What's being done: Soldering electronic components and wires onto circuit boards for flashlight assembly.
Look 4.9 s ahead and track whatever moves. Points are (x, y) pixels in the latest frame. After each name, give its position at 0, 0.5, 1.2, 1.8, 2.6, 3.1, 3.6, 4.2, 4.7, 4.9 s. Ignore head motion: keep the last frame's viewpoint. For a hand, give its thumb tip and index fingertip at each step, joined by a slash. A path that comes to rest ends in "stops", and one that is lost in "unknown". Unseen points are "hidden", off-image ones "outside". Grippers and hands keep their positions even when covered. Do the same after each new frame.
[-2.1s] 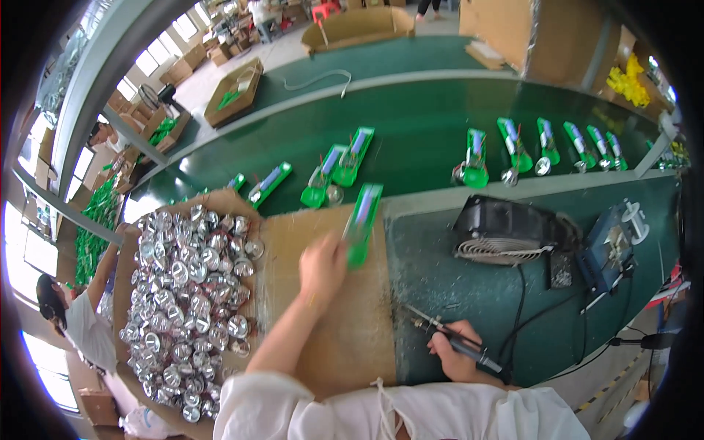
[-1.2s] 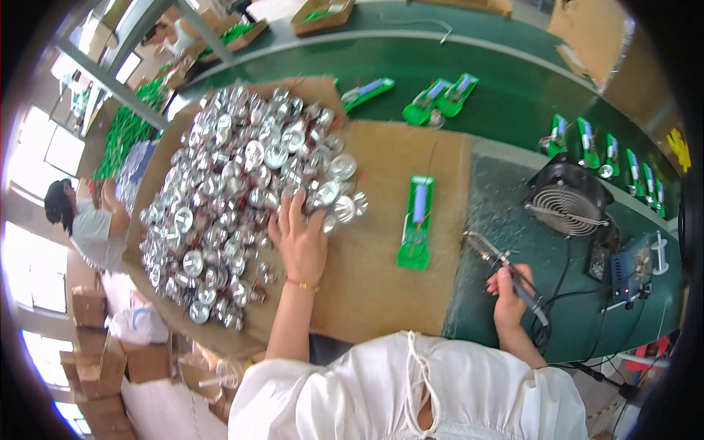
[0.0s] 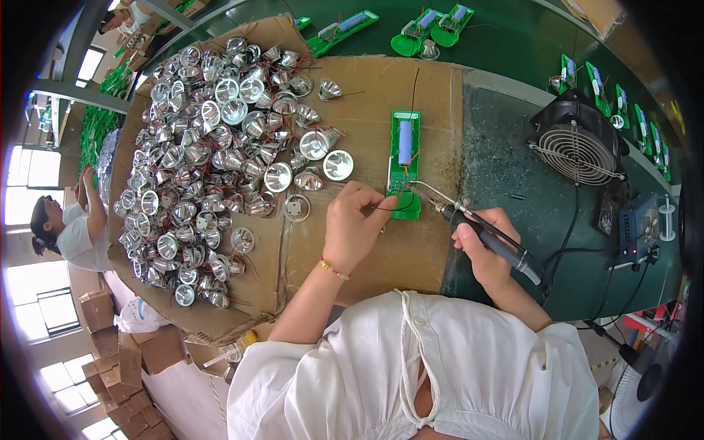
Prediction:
soldering iron: (486, 238) (489, 241) (490, 238) (486, 229) (508, 234) (508, 244) (508, 246) (516, 247) (502, 252) (497, 249)
green flashlight housing with battery: (404, 165) (404, 165) (404, 165) (404, 165) (408, 162) (542, 61) stops
green flashlight housing with battery: (416, 33) (416, 33) (416, 33) (416, 33) (416, 33) (474, 24) (434, 83) (427, 171) stops
silver reflector with wires: (380, 229) (387, 232) (387, 232) (382, 232) (389, 230) (519, 68) stops
left hand: (389, 198)/(381, 202) (397, 197)/(387, 201) (398, 197)/(389, 205) (399, 197)/(391, 200) (399, 195)/(390, 200) (483, 55)/(470, 40) (423, 134)/(414, 112) (344, 97)/(342, 93) (402, 201)/(396, 203) (402, 201)/(395, 206)
right hand: (463, 224)/(469, 218) (463, 225)/(469, 222) (469, 222)/(474, 218) (464, 212)/(467, 211) (489, 219)/(492, 217) (485, 231)/(492, 228) (486, 231)/(491, 227) (493, 225)/(496, 222) (476, 237)/(483, 230) (470, 231)/(477, 228)

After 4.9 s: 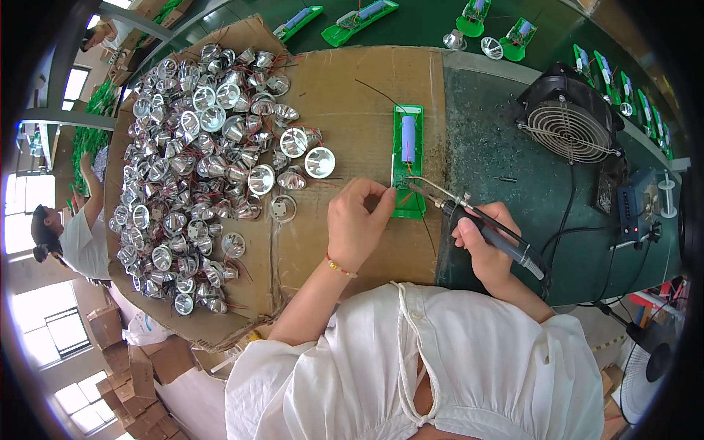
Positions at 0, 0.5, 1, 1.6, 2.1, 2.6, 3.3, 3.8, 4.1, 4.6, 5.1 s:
soldering iron: (492, 235) (501, 234) (504, 235) (498, 240) (511, 238) (506, 231) (515, 224) (516, 226) (515, 224) (502, 249) (490, 240)
green flashlight housing with battery: (408, 162) (408, 162) (408, 162) (408, 162) (416, 155) (482, 18) stops
green flashlight housing with battery: (360, 22) (360, 22) (360, 22) (360, 22) (360, 22) (393, 13) (404, 167) stops
silver reflector with wires: hidden hidden hidden hidden hidden hidden (316, 133) (316, 133) (291, 141) (329, 112) (329, 112)
left hand: (390, 192)/(383, 197) (392, 188)/(382, 196) (397, 194)/(390, 192) (399, 190)/(390, 193) (397, 189)/(385, 189) (389, 14)/outside (374, 186)/(346, 166) (310, 138)/(307, 140) (280, 145)/(283, 149) (370, 202)/(364, 203) (387, 196)/(381, 199)
right hand: (462, 219)/(470, 214) (471, 214)/(476, 210) (475, 217)/(480, 212) (468, 221)/(473, 218) (489, 219)/(494, 215) (483, 210)/(488, 209) (493, 202)/(495, 200) (493, 202)/(494, 201) (494, 201)/(494, 200) (476, 232)/(483, 225) (458, 223)/(466, 220)

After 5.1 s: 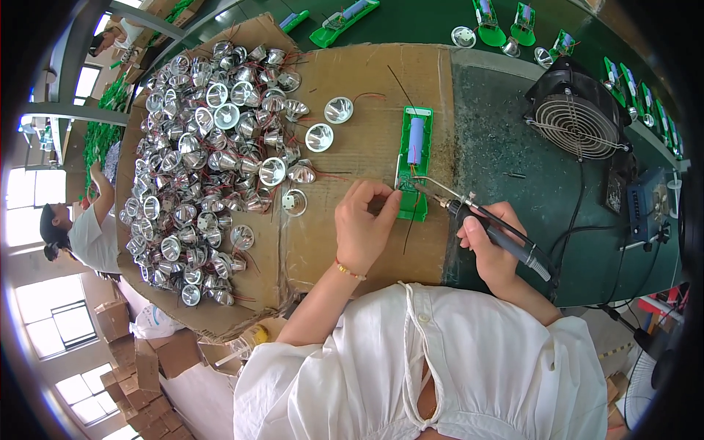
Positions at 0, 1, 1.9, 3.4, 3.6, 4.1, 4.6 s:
soldering iron: (498, 235) (507, 239) (513, 242) (522, 224) (523, 225) (496, 226) (499, 232)
silver reflector with wires: (339, 110) (339, 110) (339, 110) (339, 110) (351, 134) (386, 205) hidden
left hand: (396, 191)/(390, 194) (397, 191)/(392, 189) (402, 196)/(397, 199) (355, 102)/(338, 82) (365, 90)/(358, 87) (392, 175)/(387, 174) (400, 178)/(395, 179)
right hand: (467, 218)/(474, 215) (477, 220)/(482, 217) (487, 220)/(492, 215) (502, 203)/(505, 202) (501, 202)/(504, 202) (467, 215)/(476, 205) (472, 214)/(478, 210)

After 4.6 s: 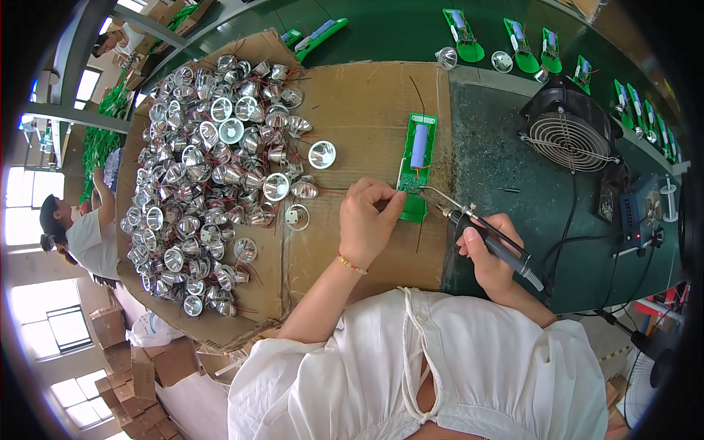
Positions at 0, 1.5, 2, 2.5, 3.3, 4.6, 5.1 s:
soldering iron: (495, 245) (494, 237) (515, 237) (512, 233) (519, 224) (478, 230) (490, 234)
green flashlight housing with battery: (416, 167) (416, 167) (417, 164) (433, 34) stops
green flashlight housing with battery: (319, 37) (319, 37) (319, 37) (353, 25) (397, 171) stops
silver reflector with wires: hidden (391, 225) (389, 227) (422, 52) stops
silver reflector with wires: (304, 189) (304, 189) (304, 189) (305, 185) (308, 176) (376, 238) (375, 238)
left hand: (400, 194)/(395, 195) (398, 192)/(391, 197) (393, 188)/(390, 194) (343, 39)/(328, 39) (327, 191)/(325, 188) (383, 197)/(375, 204) (382, 198)/(374, 206)
right hand: (468, 229)/(475, 225) (468, 218)/(472, 215) (496, 218)/(500, 216) (488, 214)/(492, 212) (501, 204)/(503, 202) (449, 216)/(455, 215) (460, 220)/(467, 216)

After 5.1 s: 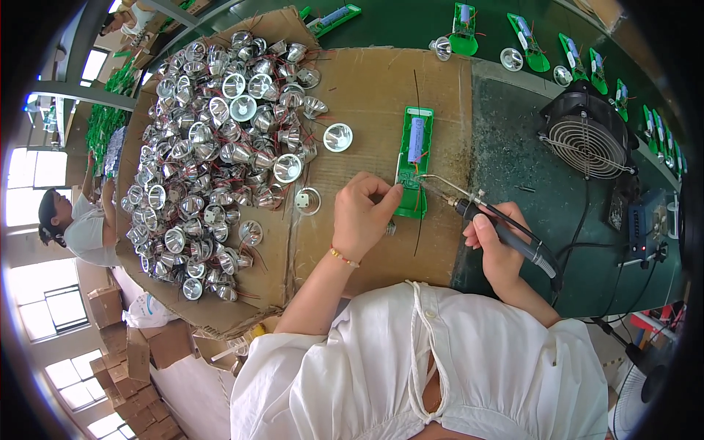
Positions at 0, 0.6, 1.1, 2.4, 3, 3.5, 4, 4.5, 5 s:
soldering iron: (505, 232) (502, 236) (499, 240) (519, 235) (523, 229) (523, 231) (525, 229) (490, 233) (498, 229)
green flashlight housing with battery: (333, 20) (333, 20) (333, 20) (354, 17) (399, 149) (402, 156) stops
silver reflector with wires: (391, 228) (391, 230) (393, 229) (429, 43) stops
left hand: (397, 187)/(388, 195) (402, 190)/(392, 195) (406, 192)/(396, 195) (337, 37)/(328, 38) (404, 182)/(392, 193) (357, 127)/(342, 135) (363, 173)/(358, 173) (391, 188)/(385, 192) (394, 190)/(387, 192)
right hand: (477, 216)/(482, 212) (474, 217)/(479, 214) (472, 220)/(477, 217) (496, 214)/(501, 212) (502, 207)/(504, 205) (502, 206)/(503, 205) (503, 207)/(505, 205) (461, 216)/(470, 211) (471, 209)/(476, 211)

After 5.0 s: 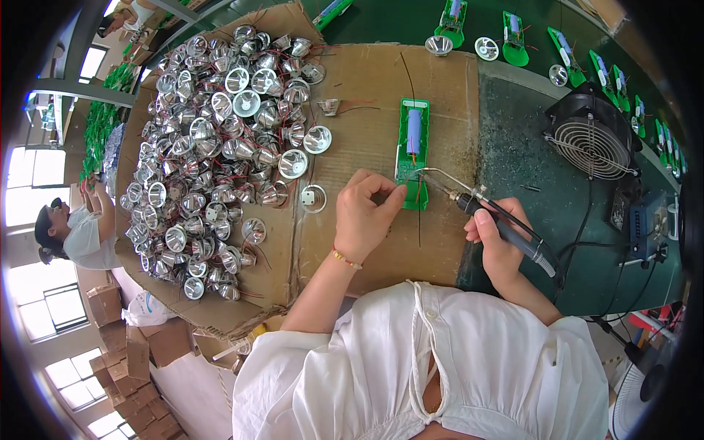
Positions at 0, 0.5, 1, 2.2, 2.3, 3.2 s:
soldering iron: (505, 229) (511, 231) (516, 235) (497, 218) (499, 219) (528, 225)
green flashlight housing with battery: (412, 154) (412, 154) (411, 156) (413, 153) (413, 153) (418, 52)
silver reflector with wires: hidden hidden (391, 235) (393, 225) (393, 226) (404, 98)
left hand: (401, 189)/(393, 191) (400, 188)/(393, 191) (397, 202)/(388, 194) (403, 181)/(389, 159) (402, 181)/(387, 158) (400, 67)/(389, 72)
right hand: (478, 209)/(483, 211) (485, 211)/(490, 209) (489, 214)/(495, 213) (468, 199)/(471, 200) (472, 199)/(474, 200) (507, 202)/(510, 202)

